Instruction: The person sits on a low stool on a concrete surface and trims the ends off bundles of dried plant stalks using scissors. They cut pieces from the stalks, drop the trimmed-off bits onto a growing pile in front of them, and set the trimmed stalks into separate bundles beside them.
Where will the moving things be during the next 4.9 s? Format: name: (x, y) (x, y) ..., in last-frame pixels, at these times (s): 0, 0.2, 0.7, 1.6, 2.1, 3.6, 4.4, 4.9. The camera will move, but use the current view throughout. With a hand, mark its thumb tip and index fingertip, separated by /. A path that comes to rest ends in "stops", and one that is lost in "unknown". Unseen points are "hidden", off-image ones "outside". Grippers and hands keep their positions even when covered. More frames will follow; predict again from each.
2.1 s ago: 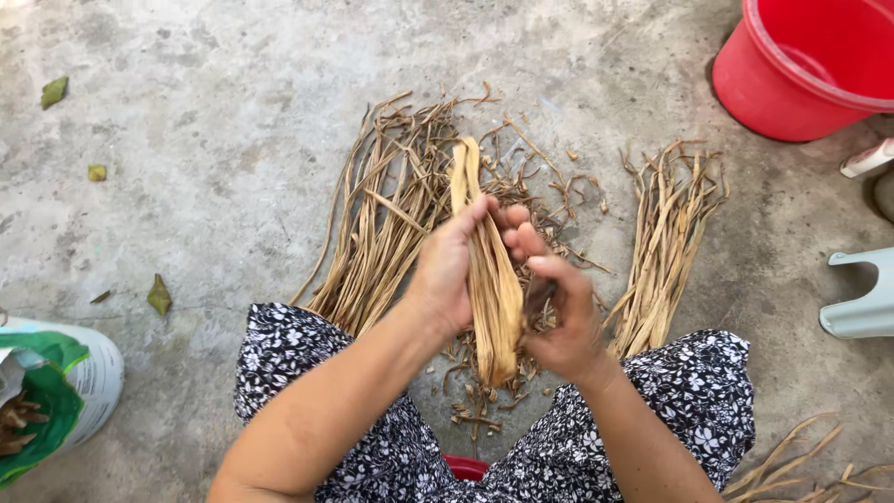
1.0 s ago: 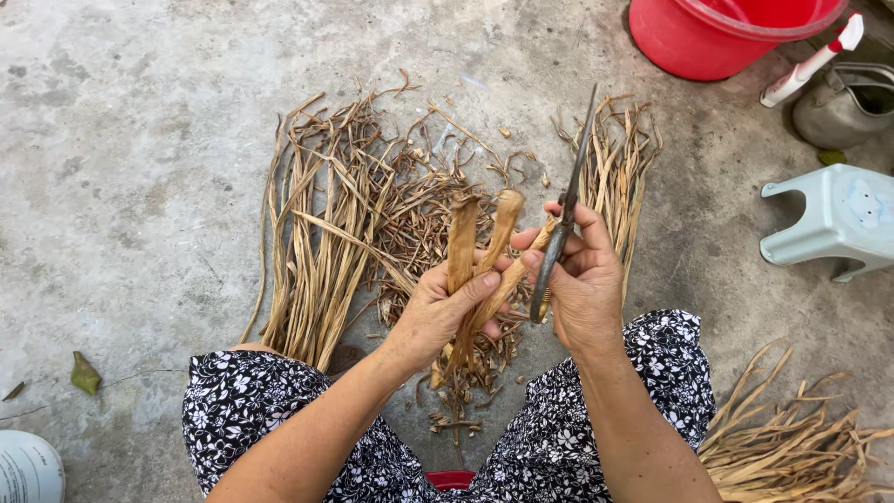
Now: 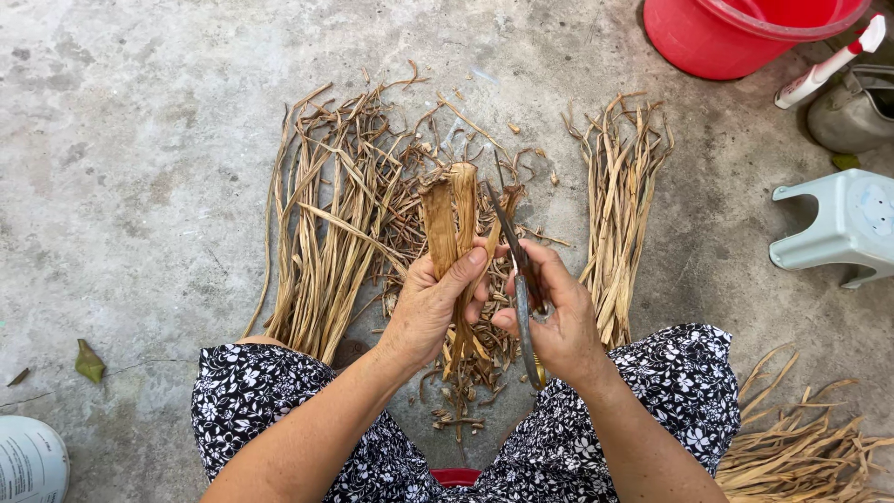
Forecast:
large metal scissors: (522, 268) (513, 264) (595, 236) (591, 233) (536, 263) (554, 246) (526, 269) (515, 275)
bunch of dried stalks: (455, 258) (456, 260) (480, 278) (500, 302) (469, 278) (503, 272) (460, 279) (461, 281)
left hand: (475, 252)/(497, 251) (474, 251)/(495, 254) (505, 276)/(519, 264) (502, 286)/(527, 267) (479, 263)/(486, 255) (524, 305)/(498, 238) (473, 259)/(477, 239) (478, 259)/(483, 244)
right hand: (490, 317)/(514, 243) (491, 311)/(511, 249) (533, 270)/(565, 229) (542, 266)/(564, 227) (497, 298)/(525, 234) (508, 270)/(533, 233) (492, 308)/(506, 245) (485, 311)/(498, 267)

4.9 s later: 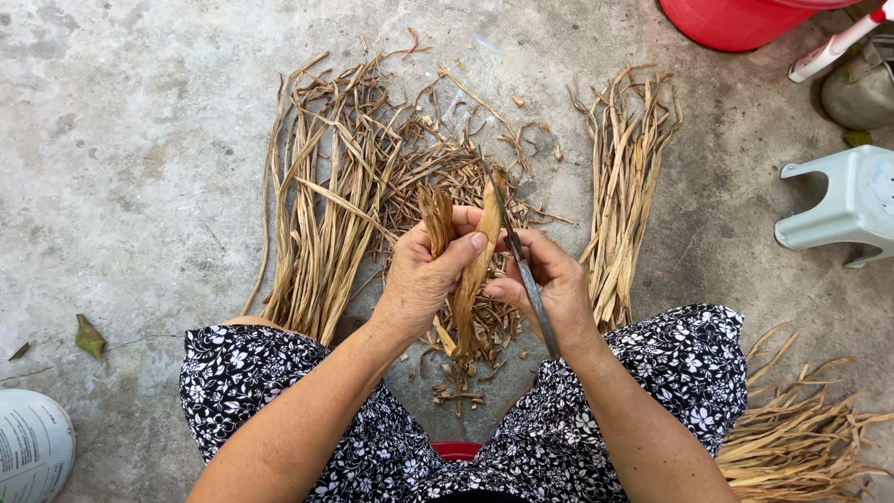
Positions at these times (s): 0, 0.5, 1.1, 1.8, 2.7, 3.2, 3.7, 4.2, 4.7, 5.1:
large metal scissors: (517, 251) (546, 222) (656, 184) (491, 347) (535, 268) (511, 264) (548, 254) (511, 249) (571, 220) (587, 215)
bunch of dried stalks: (461, 258) (458, 255) (598, 213) (378, 226) (387, 245) (404, 278) (355, 245) (362, 269) (356, 275) (357, 280)
left hand: (479, 236)/(484, 219) (472, 220)/(479, 210) (482, 199)/(500, 232) (339, 138)/(360, 128) (426, 212)/(438, 192) (455, 254)/(452, 223) (376, 228)/(404, 206) (399, 259)/(435, 249) (383, 265)/(419, 254) (389, 274)/(420, 266)
right hand: (486, 288)/(499, 243) (497, 267)/(518, 224) (574, 205)/(604, 176) (476, 387)/(468, 365) (520, 316)/(533, 245) (493, 306)/(506, 250) (542, 280)/(514, 259) (533, 265)/(483, 256) (579, 246)/(535, 226) (591, 232)/(558, 221)

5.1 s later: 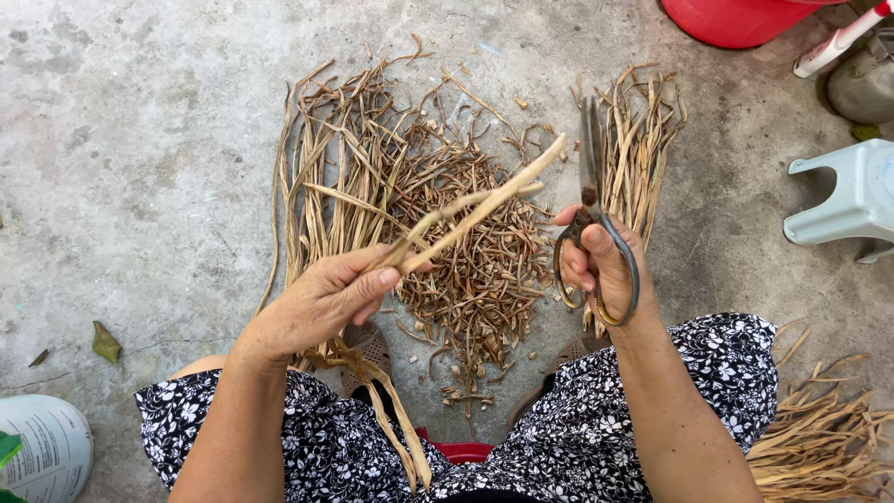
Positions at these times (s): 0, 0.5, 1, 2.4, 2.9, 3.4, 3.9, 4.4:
large metal scissors: (591, 212) (463, 281) (678, 205) (831, 269) (832, 254) (739, 209) (682, 192) (650, 190)
bunch of dried stalks: (366, 279) (417, 238) (583, 260) (602, 210) hidden hidden hidden hidden
bunch of dried stalks: hidden hidden hidden hidden hidden hidden (276, 228) (295, 233)
left hand: (397, 273)/(428, 266) (406, 187)/(434, 199) (554, 337)/(564, 308) (614, 278)/(599, 230) (531, 274)/(531, 269) (421, 234)/(403, 224) (279, 258)/(269, 254) (311, 275)/(290, 273)
right hand: (596, 229)/(562, 220) (426, 324)/(437, 268) (635, 197)/(648, 186) (793, 293)/(803, 270) (790, 283)/(797, 266) (704, 235)/(719, 222) (650, 219)/(665, 201) (626, 227)/(637, 192)

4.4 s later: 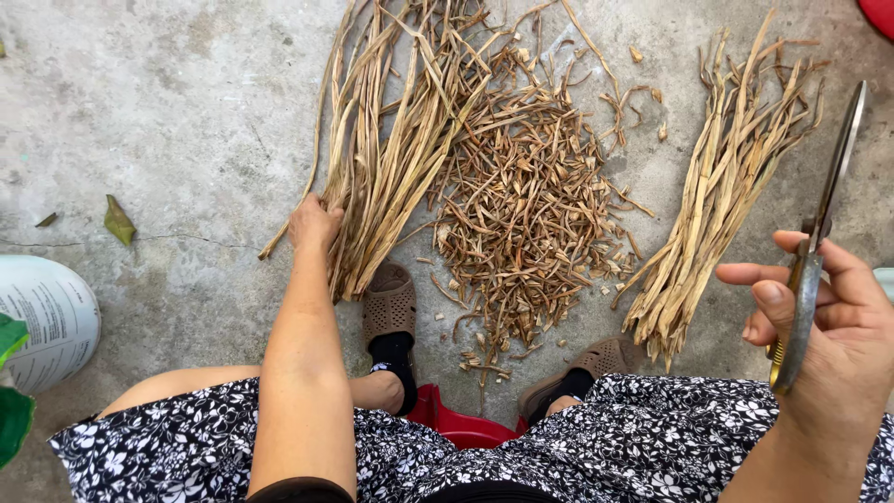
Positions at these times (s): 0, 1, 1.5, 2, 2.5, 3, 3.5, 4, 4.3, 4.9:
large metal scissors: (813, 245) (826, 255) (790, 234) (559, 259) (674, 232) (687, 240) (749, 242) (667, 278) (619, 287) (642, 265)
bunch of dried stalks: (335, 154) (296, 65) (298, 201) (535, 268) (601, 247) (649, 255) (581, 270) (554, 243) (551, 234) (561, 244)
left hand: (344, 205)/(322, 197) (255, 142)/(270, 118) (297, 159)/(332, 142) (551, 204)/(583, 234) (608, 230)/(586, 258) (657, 309)/(662, 221) (602, 279)/(608, 261) (587, 255)/(592, 233) (582, 248)/(591, 232) (586, 253)/(601, 238)
right hand: (763, 279)/(788, 238) (772, 282)/(797, 240) (714, 272)/(764, 223) (558, 276)/(579, 231) (589, 270)/(636, 226) (621, 259)/(637, 221) (666, 269)/(703, 229) (614, 307)/(646, 231) (571, 320)/(617, 240) (594, 296)/(610, 260)

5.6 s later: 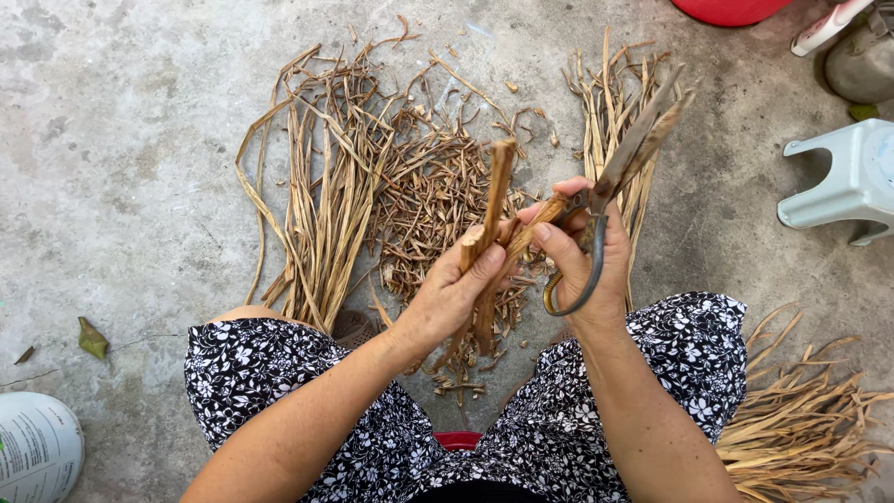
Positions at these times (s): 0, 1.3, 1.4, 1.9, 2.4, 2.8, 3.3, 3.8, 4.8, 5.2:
large metal scissors: (598, 200) (506, 242) (508, 238) (581, 216) (596, 193) (549, 212) (531, 244) (503, 253) (494, 240) (493, 237)
bunch of dried stalks: (492, 251) (457, 241) (457, 242) (488, 264) (491, 277) (480, 254) (449, 254) (445, 258) (437, 253) (436, 256)
left hand: (502, 254)/(517, 230) (474, 228)/(486, 228) (471, 229)/(485, 230) (508, 272)/(512, 240) (492, 247)/(506, 257) (504, 261)/(480, 232) (477, 228)/(465, 217) (477, 233)/(467, 225) (462, 226)/(454, 211) (460, 228)/(455, 216)
right hand: (541, 226)/(563, 189) (474, 277)/(495, 226) (478, 267)/(493, 232) (515, 246)/(554, 196) (539, 236)/(554, 195) (498, 244)/(524, 205) (483, 265)/(511, 201) (465, 289)/(491, 221) (469, 281)/(501, 217) (467, 273)/(500, 213)

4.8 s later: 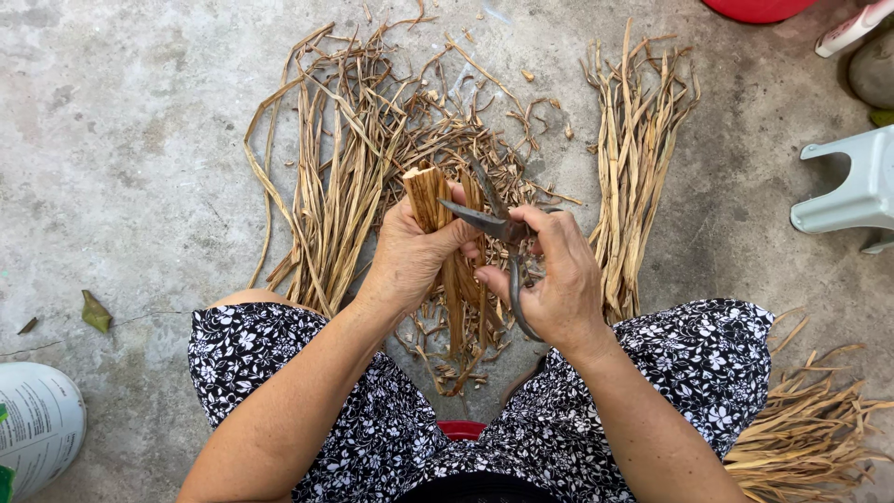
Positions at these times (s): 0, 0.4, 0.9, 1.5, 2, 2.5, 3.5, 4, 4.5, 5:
large metal scissors: (508, 233) (507, 231) (510, 240) (555, 238) (547, 222) (584, 196) (582, 198) (504, 239) (504, 236) (535, 203)
bunch of dried stalks: (450, 245) (449, 248) (444, 248) (460, 244) (497, 240) (482, 263) (477, 268) (451, 239) (452, 237) (447, 230)
left hand: (476, 218)/(468, 202) (474, 220)/(470, 208) (478, 226)/(473, 217) (483, 210)/(491, 205) (515, 253)/(502, 187) (505, 240)/(512, 220) (519, 249)/(519, 226) (470, 198)/(471, 196) (473, 199)/(472, 200) (461, 187)/(465, 175)
right hand: (481, 274)/(517, 210) (479, 266)/(517, 207) (472, 280)/(507, 214) (509, 255)/(528, 220) (501, 244)/(528, 209) (534, 230)/(549, 191) (533, 233)/(553, 185) (470, 284)/(499, 208) (476, 272)/(492, 217) (486, 258)/(512, 208)

